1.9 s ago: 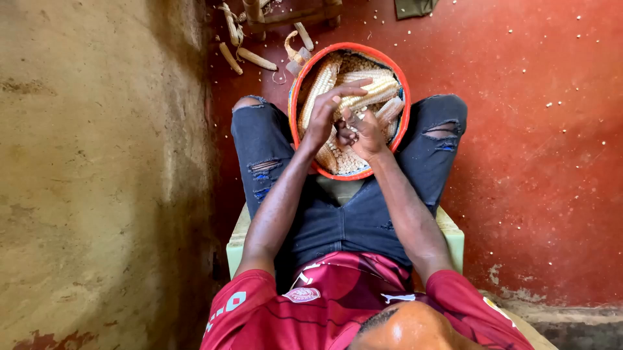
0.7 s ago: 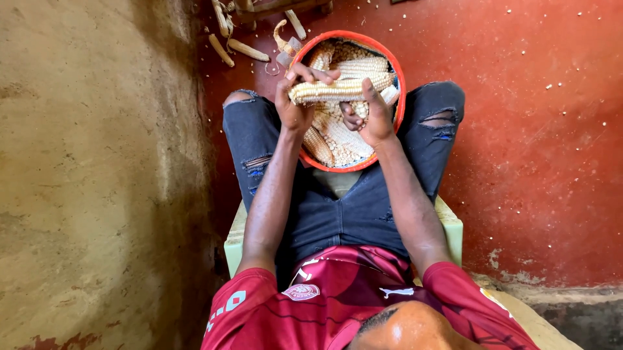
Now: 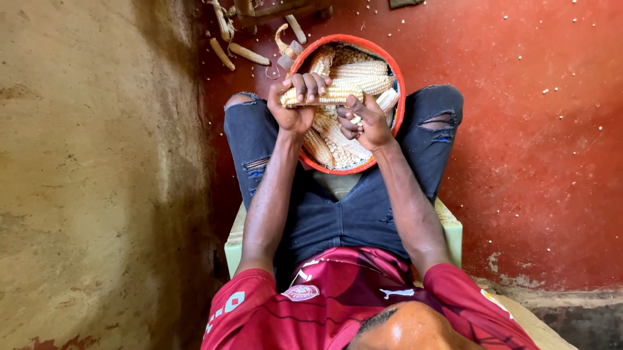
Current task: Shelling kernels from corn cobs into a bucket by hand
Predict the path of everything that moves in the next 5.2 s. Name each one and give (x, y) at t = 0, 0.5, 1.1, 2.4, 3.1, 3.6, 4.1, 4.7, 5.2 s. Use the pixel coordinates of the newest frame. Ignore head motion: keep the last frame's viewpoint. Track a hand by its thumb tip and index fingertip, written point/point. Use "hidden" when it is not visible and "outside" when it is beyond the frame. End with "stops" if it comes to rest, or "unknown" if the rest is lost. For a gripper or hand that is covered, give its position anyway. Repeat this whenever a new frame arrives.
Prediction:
white corn cob with kernels: (322, 95) (321, 96) (319, 95) (319, 95) (314, 91) (335, 93) (330, 93) (331, 93) (345, 91)
left hand: (285, 85)/(297, 102) (284, 85)/(294, 101) (280, 85)/(291, 100) (280, 89)/(294, 105) (274, 88)/(287, 101) (309, 89)/(319, 100) (300, 88)/(312, 103) (306, 91)/(316, 101) (319, 90)/(347, 87)
right hand: (349, 98)/(339, 90) (336, 109)/(337, 97) (344, 99)/(340, 99) (362, 87)/(352, 115) (343, 97)/(323, 105) (354, 86)/(346, 96) (349, 94)/(350, 106) (341, 103)/(351, 113) (350, 92)/(353, 103)

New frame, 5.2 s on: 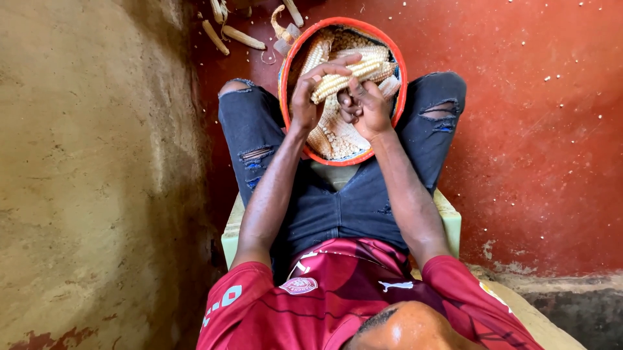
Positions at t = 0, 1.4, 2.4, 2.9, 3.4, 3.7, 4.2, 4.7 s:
left hand: (320, 77)/(350, 75) (323, 80)/(352, 70) (327, 80)/(357, 72) (329, 81)/(357, 72) (326, 79)/(354, 72) (308, 70)/(335, 74) (305, 66)/(324, 77) (304, 70)/(322, 82)
right hand: (352, 80)/(354, 92) (340, 89)/(343, 100) (335, 94)/(338, 106) (331, 99)/(342, 104) (329, 101)/(336, 112) (353, 84)/(346, 97) (369, 72)/(356, 71) (359, 77)/(364, 88)

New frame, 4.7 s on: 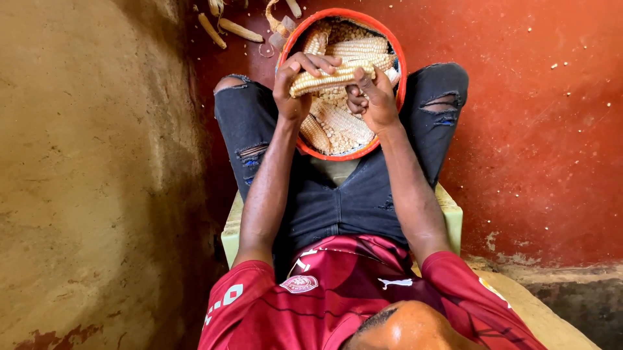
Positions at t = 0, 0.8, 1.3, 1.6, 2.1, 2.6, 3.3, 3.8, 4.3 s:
white corn cob with kernels: (332, 78) (326, 76) (337, 75) (334, 75) (333, 77) (333, 76) (348, 76) stops
left hand: (298, 65)/(316, 76) (289, 63)/(308, 75) (304, 73)/(330, 76) (292, 71)/(321, 79) (292, 68)/(320, 77) (298, 71)/(319, 77) (319, 75)/(348, 68) stops
right hand: (356, 71)/(361, 81) (350, 79)/(353, 76) (355, 78)/(363, 71) (352, 81)/(360, 69) (349, 83)/(346, 78) (339, 88)/(336, 78) (352, 81)/(352, 83) (348, 77)/(340, 85) (351, 81)/(343, 89)

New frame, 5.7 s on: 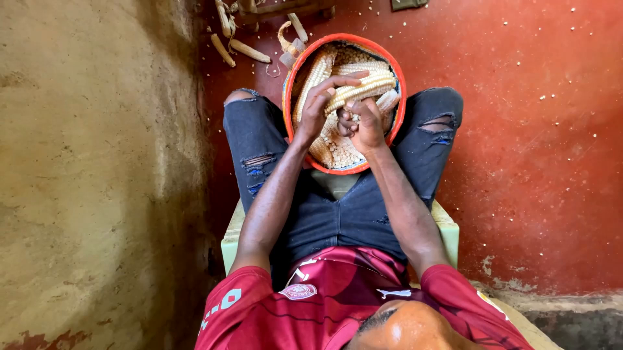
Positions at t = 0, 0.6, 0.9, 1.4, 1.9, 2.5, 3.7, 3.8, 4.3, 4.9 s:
white corn cob with kernels: (358, 91) (358, 92) (359, 93) (360, 92) (360, 93) (356, 90) (339, 88) (337, 88) (341, 91) (344, 95)
left hand: (334, 90)/(360, 78) (336, 90)/(361, 79) (335, 89)/(360, 79) (333, 90)/(360, 88) (336, 93)/(360, 88) (330, 91)/(354, 81) (305, 82)/(328, 85) (305, 81)/(328, 82) (312, 85)/(333, 85) (315, 93)/(339, 91)
right hand: (346, 100)/(349, 109) (340, 105)/(338, 108) (340, 102)/(337, 108) (335, 106)/(339, 114) (333, 108)/(336, 114) (352, 96)/(347, 108) (372, 89)/(369, 97) (367, 91)/(362, 90) (376, 88)/(367, 90) (391, 79)/(362, 89)

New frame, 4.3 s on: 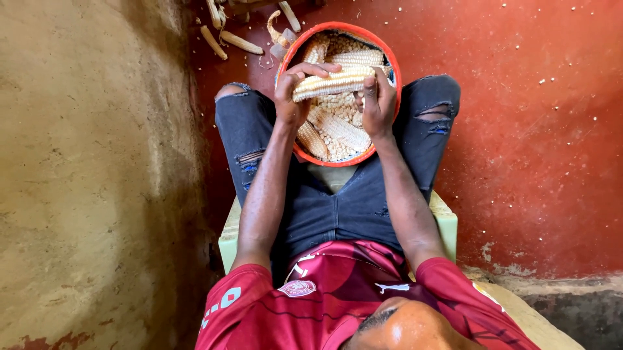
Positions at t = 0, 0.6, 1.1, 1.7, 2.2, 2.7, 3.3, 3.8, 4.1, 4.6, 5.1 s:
left hand: (303, 77)/(325, 77) (307, 86)/(332, 83) (297, 85)/(318, 86) (299, 85)/(319, 89) stops
right hand: (370, 78)/(361, 80) (386, 69)/(356, 80) (359, 79)/(348, 76) (355, 85)/(349, 83) (352, 90)/(346, 79) (355, 93)/(352, 84) (355, 93)/(349, 82) (354, 93)/(346, 85) (354, 86)/(351, 94) (350, 95)/(353, 97) (348, 88)/(348, 92)

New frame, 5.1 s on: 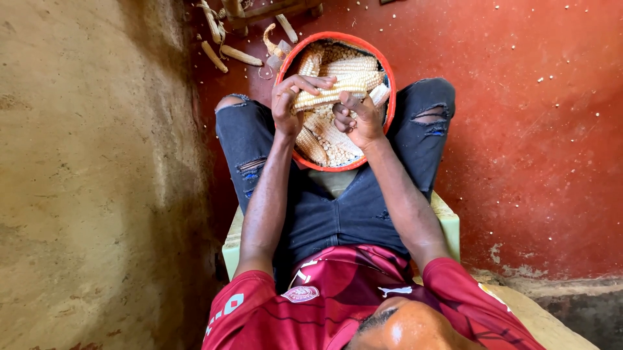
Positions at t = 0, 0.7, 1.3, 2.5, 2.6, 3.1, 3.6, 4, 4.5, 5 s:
white corn cob with kernels: (329, 95) (330, 93) (341, 89) (343, 92) (344, 91) (342, 90) (343, 91) (345, 90) (346, 91) (327, 80)
left hand: (298, 93)/(317, 98) (298, 91)/(316, 94) (322, 96)/(344, 80) (316, 94)/(339, 89) (320, 96)/(344, 90) (316, 95)/(339, 90) (316, 97)/(336, 93) (321, 93)/(340, 94) (323, 93)/(340, 95) (300, 87)/(319, 84)
right hand: (341, 94)/(342, 99) (340, 98)/(344, 104) (346, 95)/(354, 101) (345, 92)/(340, 105) (342, 93)/(343, 108) (331, 100)/(339, 109) (322, 108)/(329, 119) (321, 109)/(326, 115) (319, 113)/(331, 112) (316, 114)/(308, 125)

